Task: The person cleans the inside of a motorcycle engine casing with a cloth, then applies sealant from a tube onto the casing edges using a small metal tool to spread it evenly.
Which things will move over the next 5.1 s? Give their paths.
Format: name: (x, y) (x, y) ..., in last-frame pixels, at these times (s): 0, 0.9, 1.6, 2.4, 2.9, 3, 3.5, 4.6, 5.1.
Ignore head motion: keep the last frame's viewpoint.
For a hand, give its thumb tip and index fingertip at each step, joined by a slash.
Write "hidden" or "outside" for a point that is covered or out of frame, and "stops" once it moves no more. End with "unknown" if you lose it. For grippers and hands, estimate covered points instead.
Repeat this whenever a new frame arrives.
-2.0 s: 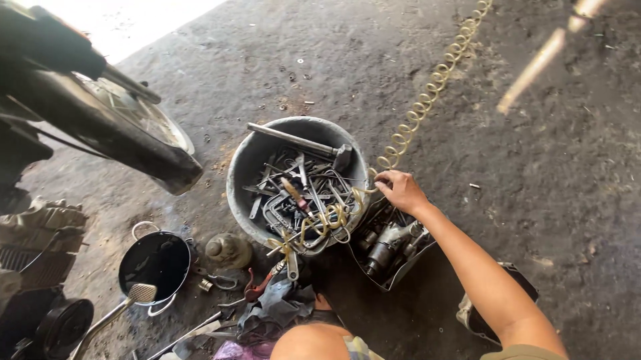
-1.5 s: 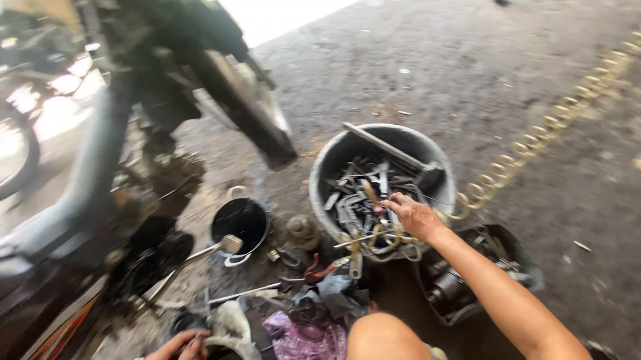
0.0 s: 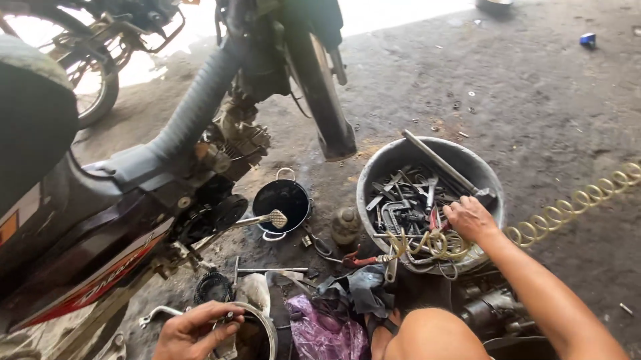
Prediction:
red-handled pliers: (437, 218) (306, 259) outside outside (251, 261) (357, 197) hidden (430, 239) (430, 239)
sealant tube: (226, 342) (229, 330) hidden hidden (218, 348) (225, 343) (246, 326) (251, 324) (251, 325)
small thin metal pin: hidden hidden (213, 329) (218, 335) (213, 304) (212, 298) (228, 281) hidden hidden
left hand: (234, 329)/(241, 310) (244, 320)/(244, 302) (230, 337)/(226, 320) (230, 343)/(223, 331) (223, 321)/(223, 301) (217, 307)/(220, 291) (228, 292)/(234, 276) (241, 334)/(240, 321) (242, 334)/(241, 320)
right hand: (453, 216)/(451, 213) (363, 248)/(341, 231) (282, 314)/(255, 290) (286, 321)/(269, 295) (310, 254)/(305, 238) (364, 211)/(381, 209) (310, 269)/(304, 250) (258, 319)/(256, 312) (259, 320)/(257, 312)

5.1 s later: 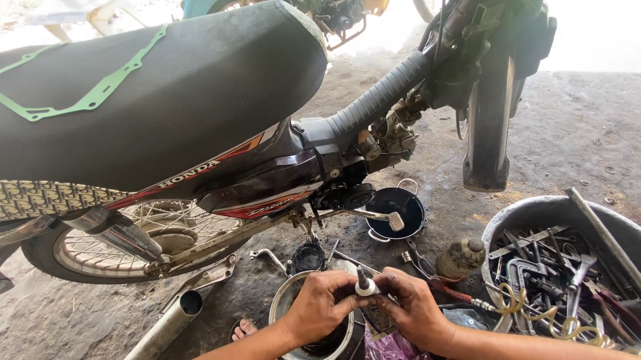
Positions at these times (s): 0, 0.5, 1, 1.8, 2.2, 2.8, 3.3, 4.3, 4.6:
sealant tube: (370, 299) (371, 299) (378, 280) stops
left hand: (367, 301)/(368, 290) (367, 301)/(367, 289) (339, 271)/(341, 262) (342, 282)/(345, 271) (345, 284)/(341, 276) (346, 288)/(345, 274) (346, 288)/(343, 274) (345, 283)/(342, 269) (346, 282)/(343, 271)
right hand: (371, 299)/(372, 291) (371, 298)/(370, 287) (386, 288)/(380, 273) stops

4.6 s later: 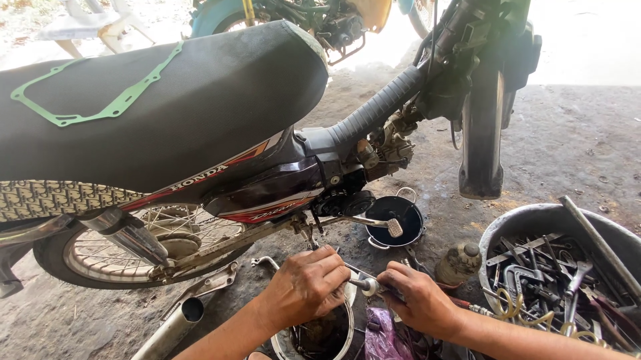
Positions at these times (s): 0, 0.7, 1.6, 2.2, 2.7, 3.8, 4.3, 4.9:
sealant tube: (377, 288) (379, 288) (378, 291) (379, 291) (378, 295) (378, 296) (379, 297) (383, 308)
right hand: (381, 297)/(378, 283) (385, 297)/(383, 283) (388, 303)/(382, 285) (387, 302)/(382, 286) (386, 306)/(379, 288) (384, 306)/(380, 288) (382, 305)/(379, 289) (377, 316)/(370, 304)

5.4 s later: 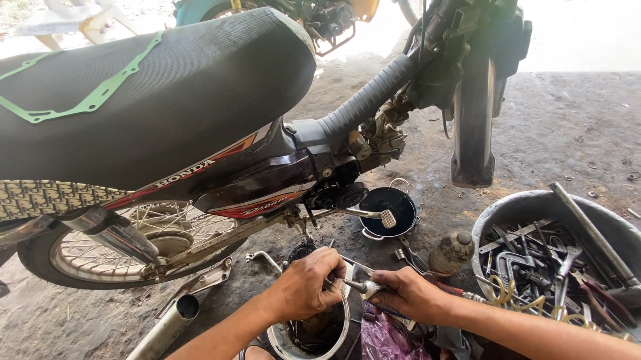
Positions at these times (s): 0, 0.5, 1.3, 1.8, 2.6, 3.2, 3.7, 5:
sealant tube: (378, 294) (378, 293) (378, 292) (378, 281) (382, 268) (374, 283) (377, 282) (360, 273)
small thin metal pin: (340, 280) (340, 280) (339, 278) (341, 274) (344, 257) (338, 263) hidden hidden
left hand: (340, 284)/(336, 274) (339, 283)/(335, 275) (339, 278)/(338, 271) (341, 278)/(345, 272) (343, 264)/(339, 255) (333, 261)/(336, 261) (296, 268)/(292, 270) (356, 288)/(364, 289)
right hand: (371, 301)/(370, 293) (371, 299)/(369, 291) (371, 299)/(369, 289) (376, 290)/(373, 282) (380, 275)/(375, 261) (370, 290)/(370, 284) (370, 293)/(365, 281) (360, 285)/(353, 278)

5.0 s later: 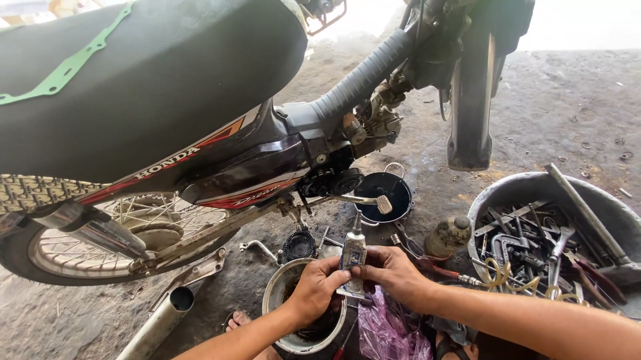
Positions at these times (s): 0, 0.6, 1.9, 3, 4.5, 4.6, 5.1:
sealant tube: (353, 260) (345, 261) (354, 253) (356, 276) stops
right hand: (353, 271)/(346, 265) (354, 274)/(356, 277) (362, 271)/(351, 276) (360, 281)/(353, 280) stops

